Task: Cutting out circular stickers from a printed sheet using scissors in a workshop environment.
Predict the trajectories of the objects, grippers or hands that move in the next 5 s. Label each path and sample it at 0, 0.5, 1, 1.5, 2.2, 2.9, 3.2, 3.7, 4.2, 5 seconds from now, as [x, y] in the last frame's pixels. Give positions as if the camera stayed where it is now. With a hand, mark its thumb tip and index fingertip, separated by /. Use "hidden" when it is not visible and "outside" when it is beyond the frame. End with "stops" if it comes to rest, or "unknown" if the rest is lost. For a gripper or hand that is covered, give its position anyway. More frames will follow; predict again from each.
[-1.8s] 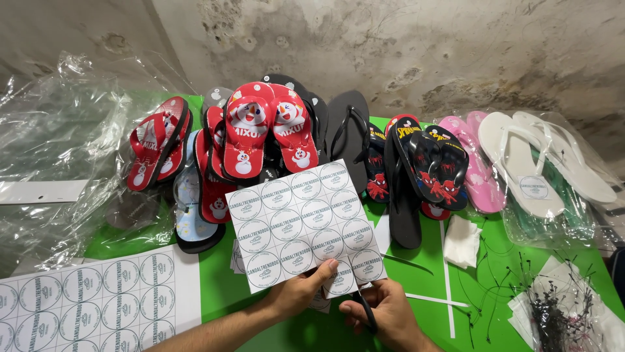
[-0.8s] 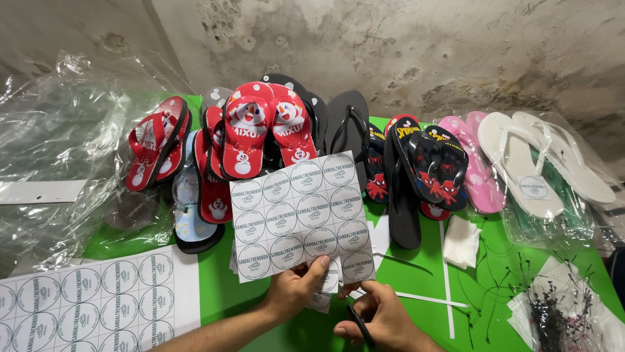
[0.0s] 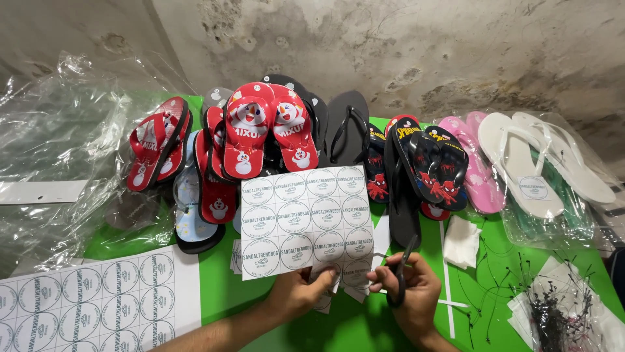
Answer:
white printed sticker sheet with a notched corner: [306, 223] [343, 228] [379, 215] [369, 208] [365, 204] stops
black-handled scissors: [401, 266] [415, 262] [438, 274] [404, 279] [355, 299] [360, 293] stops
left hand: [334, 272]/[340, 267] [332, 285]/[328, 287] [352, 311]/[358, 271] [331, 254]/[331, 246] [332, 255]/[324, 237] [332, 254]/[323, 240] [335, 256]/[326, 239] [336, 258]/[331, 245] stops
right hand: [378, 270]/[386, 265] [386, 265]/[403, 253] [407, 264]/[432, 261] [378, 274]/[393, 268] [350, 329]/[358, 320] [346, 308]/[353, 305] stops

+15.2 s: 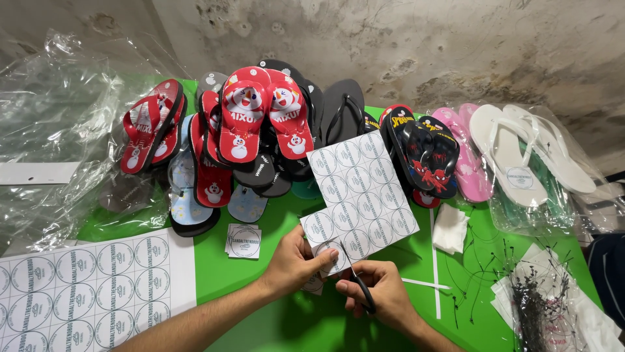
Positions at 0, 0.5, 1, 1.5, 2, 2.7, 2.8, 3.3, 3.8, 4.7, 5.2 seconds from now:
left hand: [335, 253]/[325, 238] [335, 253]/[327, 236] [332, 250]/[324, 242] [327, 239]/[314, 257] [329, 241]/[316, 259] [328, 241]/[319, 257] [329, 242]/[317, 257] [328, 241]/[319, 255] [329, 244]/[320, 258] [332, 247]/[323, 266] [331, 246]/[323, 264]

